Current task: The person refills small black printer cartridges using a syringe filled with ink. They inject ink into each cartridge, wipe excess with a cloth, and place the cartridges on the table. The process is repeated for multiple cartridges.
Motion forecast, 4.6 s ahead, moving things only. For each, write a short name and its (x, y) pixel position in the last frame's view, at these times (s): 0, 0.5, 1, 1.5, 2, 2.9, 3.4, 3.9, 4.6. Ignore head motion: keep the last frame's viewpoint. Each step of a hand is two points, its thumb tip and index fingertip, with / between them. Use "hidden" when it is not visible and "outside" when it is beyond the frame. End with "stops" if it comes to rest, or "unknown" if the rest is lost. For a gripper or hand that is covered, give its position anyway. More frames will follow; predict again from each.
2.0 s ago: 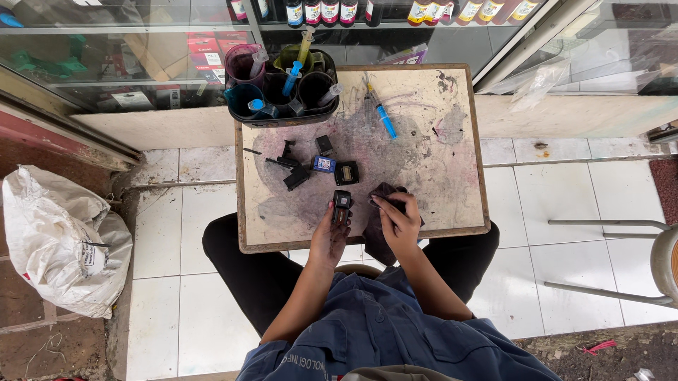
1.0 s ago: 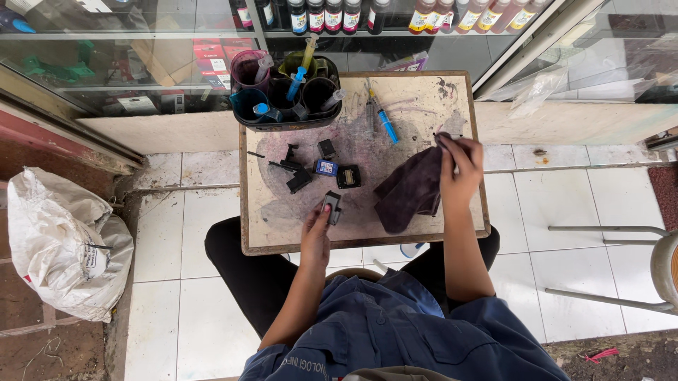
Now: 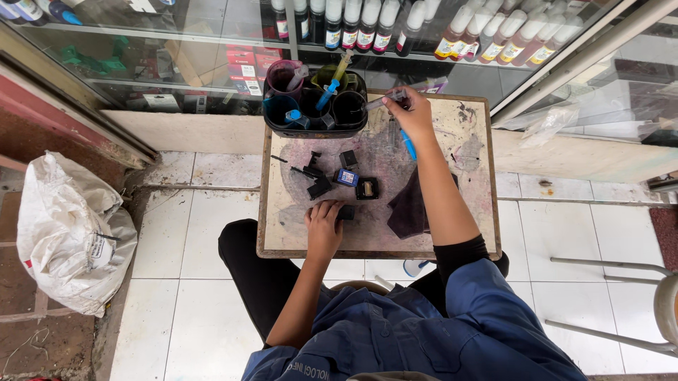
dark purple cloth: (413, 206) (413, 206) (413, 206) (433, 191) (433, 194) (433, 192) (433, 195) (427, 199) (427, 198)
clear syringe with black ink: (381, 101) (388, 117) (415, 143) (434, 229) (442, 251) (423, 242) (413, 234) (413, 238) (420, 240)
left hand: (341, 222)/(344, 203) (341, 216)/(344, 192) (361, 219)/(356, 200) (406, 229)/(395, 212) (405, 230)/(396, 210) (394, 224)/(398, 210) (393, 219)/(396, 211) (396, 216)/(394, 214) (402, 208)/(401, 208)
right hand: (385, 100)/(389, 94) (386, 123)/(389, 112) (410, 149)/(414, 139) (433, 234)/(434, 227) (441, 259)/(443, 249) (432, 250)/(426, 252) (420, 241)/(420, 247) (420, 244)/(419, 253) (430, 249)/(430, 261)

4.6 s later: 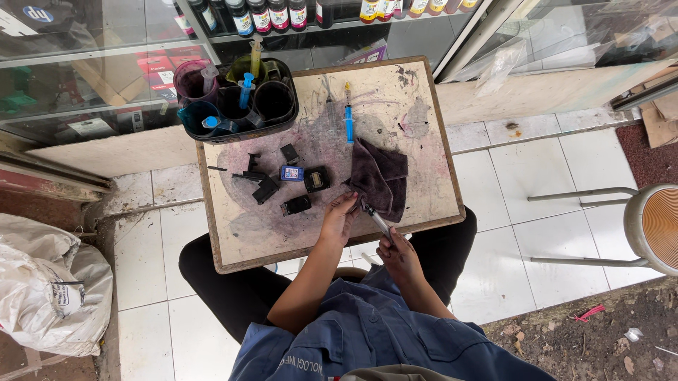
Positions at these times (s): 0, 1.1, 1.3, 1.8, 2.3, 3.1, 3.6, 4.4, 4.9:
black ink cartridge: (297, 205) (297, 205) (296, 204) (300, 207) (299, 219) (335, 217) (335, 215) (267, 206) (291, 208)
dark purple cloth: (379, 178) (368, 177) (368, 177) (368, 177) (368, 177) (363, 183) (364, 183) (365, 190) (348, 199)
clear syringe with black ink: (380, 222) (395, 201) (378, 204) (368, 204) (341, 165) (336, 150) stops
left hand: (357, 193)/(357, 192) (302, 214)/(284, 219) (297, 218)/(279, 201) (297, 217)/(286, 207) (296, 230)/(283, 219) (344, 215)/(336, 204) (343, 216)/(333, 207) (261, 210)/(265, 211) (294, 221)/(278, 214)
right hand: (393, 229)/(394, 241) (406, 209)/(404, 200) (389, 212)/(387, 203) (379, 218)/(376, 205) (347, 172)/(332, 165) (346, 206)/(345, 204) (342, 206)/(344, 205) (396, 179)/(392, 178) (344, 152)/(337, 138)

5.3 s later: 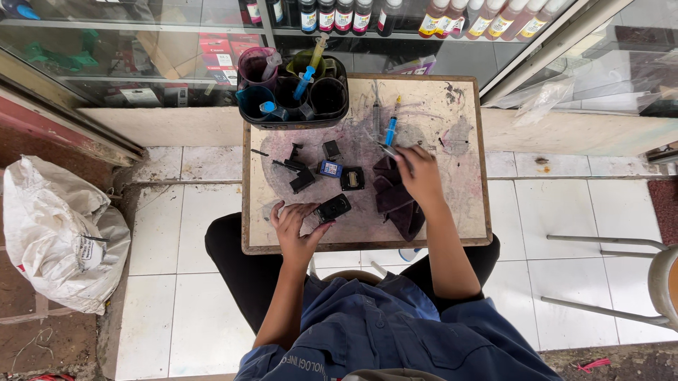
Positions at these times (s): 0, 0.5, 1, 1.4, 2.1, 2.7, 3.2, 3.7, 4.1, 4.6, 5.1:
black ink cartridge: (333, 207) (348, 216) (331, 212) (314, 211) (318, 209) (325, 209) (305, 208) (301, 201) (303, 204) (298, 201) (302, 192)
clear syringe with black ink: (393, 156) (382, 201) (369, 225) (358, 233) (359, 232) (359, 233) (352, 228) (346, 230) (337, 235) (332, 238) (335, 233)
left hand: (332, 220)/(318, 207) (347, 224)/(339, 206) (317, 209)/(339, 198) (294, 204)/(318, 205) (303, 205)/(321, 206) (314, 205)/(328, 206) (292, 203)/(308, 202) (286, 203)/(304, 196) (288, 210)/(311, 208) (281, 209)/(310, 214) (283, 198)/(315, 211)
right hand: (395, 157)/(394, 153) (360, 230)/(378, 218) (341, 234)/(363, 231) (362, 239)/(365, 232) (363, 237)/(366, 233) (363, 237)/(365, 235) (362, 245)/(366, 217) (360, 245)/(361, 235) (349, 250)/(351, 241) (344, 258)/(345, 249) (349, 256)/(347, 246)

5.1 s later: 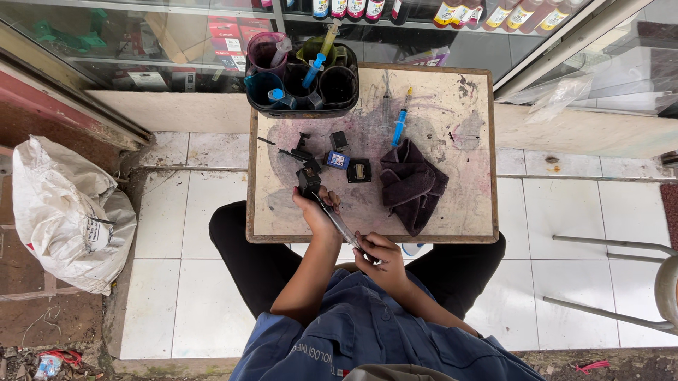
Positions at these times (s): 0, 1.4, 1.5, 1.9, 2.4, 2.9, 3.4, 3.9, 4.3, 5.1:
black ink cartridge: (308, 182) (311, 171) (310, 170) (282, 160) (294, 167) (296, 172) (291, 178) (280, 187) (291, 190) (294, 192)
clear syringe with black ink: (341, 225) (343, 219) (343, 218) (373, 196) (377, 179) (361, 175) (364, 168) (391, 108) (374, 75) (369, 70)
left hand: (289, 188)/(321, 202) (293, 175)/(324, 192) (292, 175)/(324, 192) (264, 167)/(294, 172) (279, 171)/(306, 181) (283, 177)/(311, 175) (280, 177)/(301, 181) (272, 188)/(290, 189) (280, 192)/(299, 197) (282, 194)/(299, 204)
right hand: (354, 249)/(352, 239) (364, 256)/(353, 242) (363, 255)/(352, 244) (379, 221)/(383, 191) (383, 197)/(382, 181) (377, 187)/(380, 176) (385, 174)/(376, 170) (428, 102)/(401, 97) (401, 50)/(381, 62) (386, 44)/(374, 56)

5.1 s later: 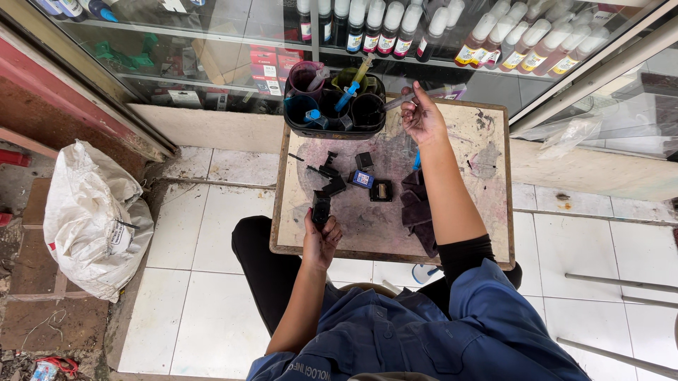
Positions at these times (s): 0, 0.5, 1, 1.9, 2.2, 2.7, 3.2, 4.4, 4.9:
black ink cartridge: (321, 208) (321, 209) (321, 209) (340, 196) (341, 199) (347, 202) (350, 203) (337, 194) (333, 195)
clear syringe with black ink: (398, 102) (397, 101) (394, 102) (408, 226) (396, 226) (396, 226) (391, 228) (374, 236) (366, 237)
left hand: (310, 210)/(325, 220) (309, 209)/(323, 225) (308, 209)/(322, 227) (329, 196)/(342, 203) (329, 198)/(337, 209) (336, 199)/(340, 210) (341, 202)/(342, 209) (325, 199)/(331, 192) (318, 198)/(353, 211)
right hand: (416, 80)/(404, 90) (409, 80)/(401, 89) (404, 83)/(400, 89) (422, 236)/(416, 224) (403, 232)/(401, 223) (403, 232)/(401, 224) (397, 235)/(394, 226) (370, 250)/(373, 232) (365, 254)/(365, 231)

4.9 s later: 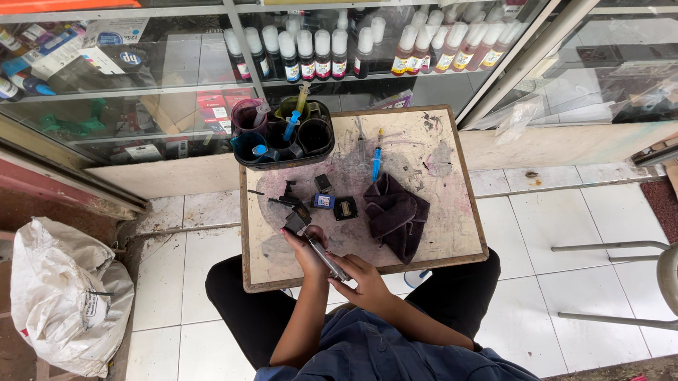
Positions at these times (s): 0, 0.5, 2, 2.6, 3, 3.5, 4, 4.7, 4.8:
black ink cartridge: (297, 221) (281, 222) (289, 209) (280, 215) (279, 215) (275, 203) stops
clear syringe with black ink: (327, 259) (321, 253) (325, 253) (321, 256) (320, 256) (316, 244) (321, 243) stops
left hand: (283, 228)/(320, 233) (268, 233)/(294, 229) (269, 216)/(310, 229) (262, 223)/(302, 231) (260, 222)/(301, 230) (256, 214)/(297, 223) (256, 214)/(291, 216) (259, 218)/(282, 214) (260, 219)/(281, 214)
right hand: (330, 276)/(325, 253) (333, 270)/(337, 257) (346, 283)/(336, 264) (342, 282)/(331, 261) (343, 282)/(330, 261) (340, 273)/(328, 251) stops

